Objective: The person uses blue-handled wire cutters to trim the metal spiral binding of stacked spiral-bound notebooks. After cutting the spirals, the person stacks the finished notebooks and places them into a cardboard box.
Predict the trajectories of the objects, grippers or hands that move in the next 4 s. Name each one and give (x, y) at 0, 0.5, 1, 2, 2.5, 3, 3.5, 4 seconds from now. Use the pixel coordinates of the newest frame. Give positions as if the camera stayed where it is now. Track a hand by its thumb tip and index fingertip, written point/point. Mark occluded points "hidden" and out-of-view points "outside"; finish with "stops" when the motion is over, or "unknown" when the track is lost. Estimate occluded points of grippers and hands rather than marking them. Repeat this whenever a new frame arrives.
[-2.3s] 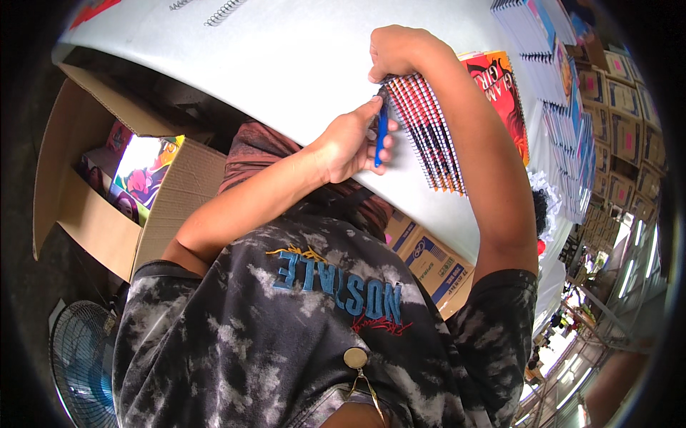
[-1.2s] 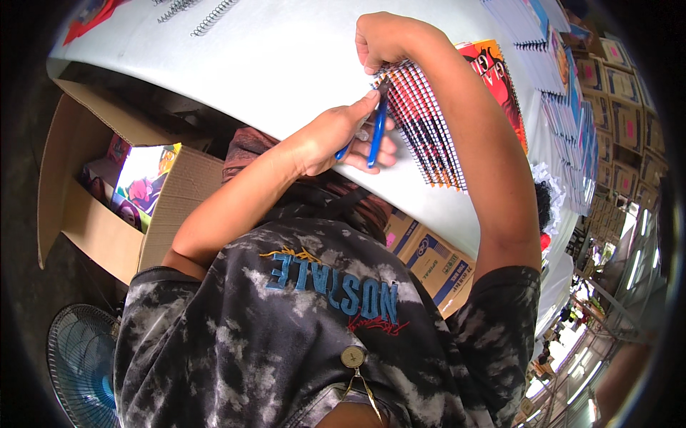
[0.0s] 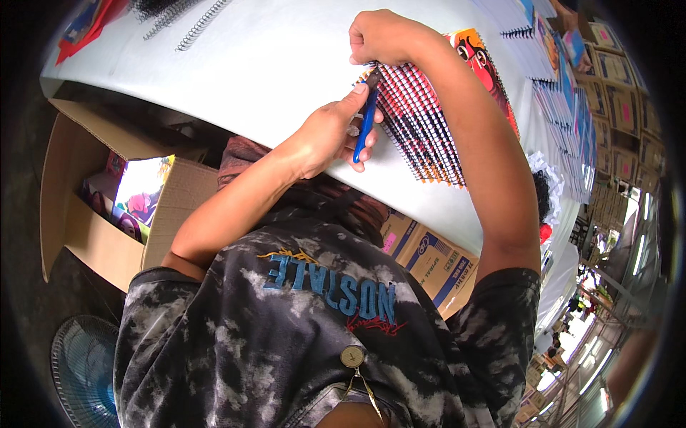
blue-handled wire cutters: (368, 109) (373, 110) (375, 105) (381, 102) (338, 98) (323, 107) (377, 98) (361, 98)
stack of red and yellow spiral notebooks: (439, 107) (440, 106) (441, 105) (440, 102) (422, 92) (422, 92) (446, 104) (447, 104)
left hand: (363, 84)/(381, 121) (368, 81)/(390, 118) (367, 74)/(391, 113) (377, 66)/(402, 111) (326, 74)/(357, 110) (316, 83)/(342, 114) (360, 69)/(397, 118) (353, 69)/(391, 115)
right hand: (355, 61)/(366, 52) (354, 59)/(360, 47) (345, 53)/(350, 43) (347, 37)/(352, 42) (508, 6)/(503, 5) (587, 190)/(584, 187) (419, 87)/(422, 67) (413, 89)/(424, 66)

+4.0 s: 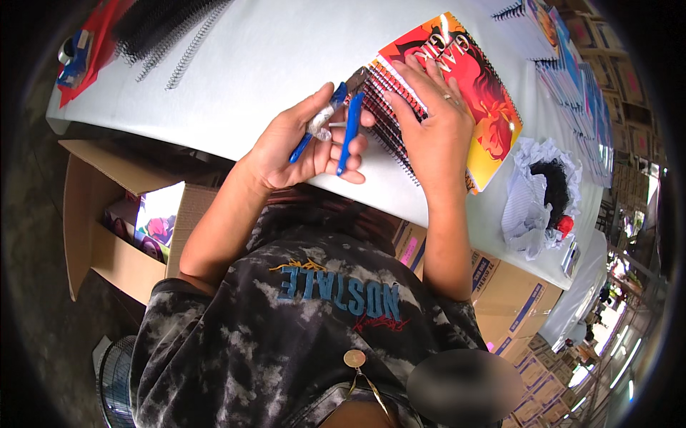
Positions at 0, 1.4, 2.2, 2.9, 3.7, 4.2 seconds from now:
blue-handled wire cutters: (341, 111) (335, 106) (326, 107) (315, 130) (308, 127) (230, 61)
left hand: (328, 84)/(374, 123) (341, 111)/(325, 120) (324, 106)/(328, 129) (315, 105)/(331, 139) (312, 103)/(322, 136) (231, 85)/(213, 61)
right hand: (393, 92)/(399, 67) (382, 105)/(396, 48) (374, 110)/(384, 43) (367, 108)/(382, 45) (376, 93)/(358, 54) (500, 70)/(512, 45)

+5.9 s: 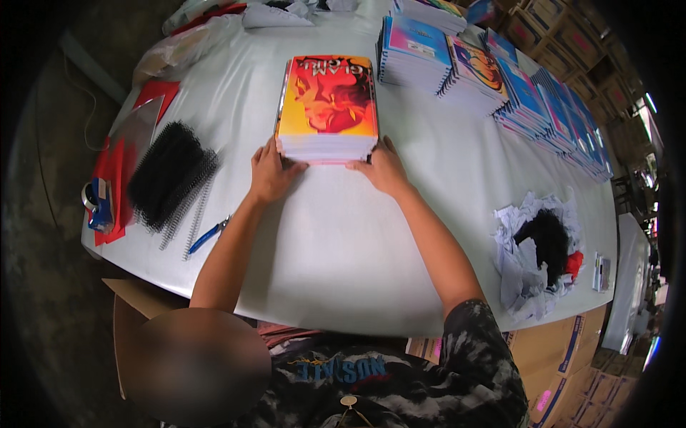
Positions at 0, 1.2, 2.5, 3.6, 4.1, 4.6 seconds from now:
stack of red and yellow spiral notebooks: (328, 107) (343, 57) (276, 125) stops
left hand: (304, 168)/(286, 141) (330, 76)/(310, 57) (201, 340)/(186, 337) (194, 341)/(199, 336) (183, 332)/(185, 327) (183, 336)/(188, 334)
right hand: (350, 165)/(360, 136) (344, 94)/(364, 79) (344, 213)/(342, 181) (307, 324)/(276, 302) unknown

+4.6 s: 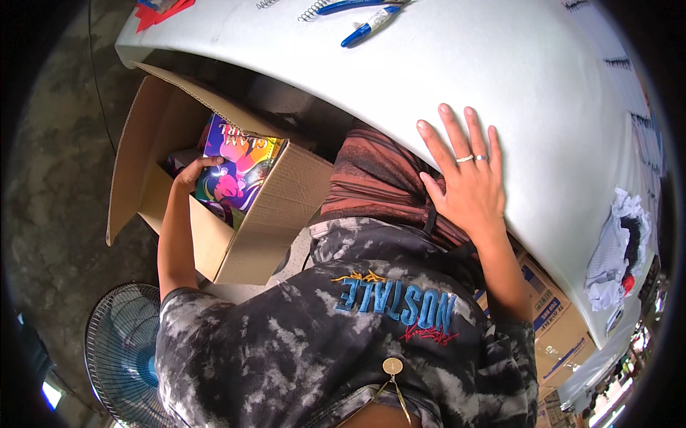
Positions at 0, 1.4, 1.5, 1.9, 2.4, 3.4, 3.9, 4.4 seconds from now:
bunch of purple Glam Girl notebooks: (238, 163) (453, 175) (469, 182) (510, 164) (504, 151) (494, 149) (494, 66) (472, 27)
bunch of purple Glam Girl notebooks: hidden (260, 159) (260, 159) (260, 159) (269, 175) (257, 170) (112, 125) outside
left hand: (223, 159)/(229, 158) (415, 180)/(424, 154) (451, 181)/(455, 167) (233, 133)/(251, 136) (259, 178)/(244, 164) (250, 173)/(238, 171) (105, 173)/(112, 166) outside
right hand: (430, 175)/(422, 124) (542, 217)/(509, 153) (548, 218)/(523, 177) (568, 177)/(541, 158) (570, 170)/(544, 155) (562, 168)/(535, 150) (543, 74)/(522, 66) (530, 10)/(509, 23)

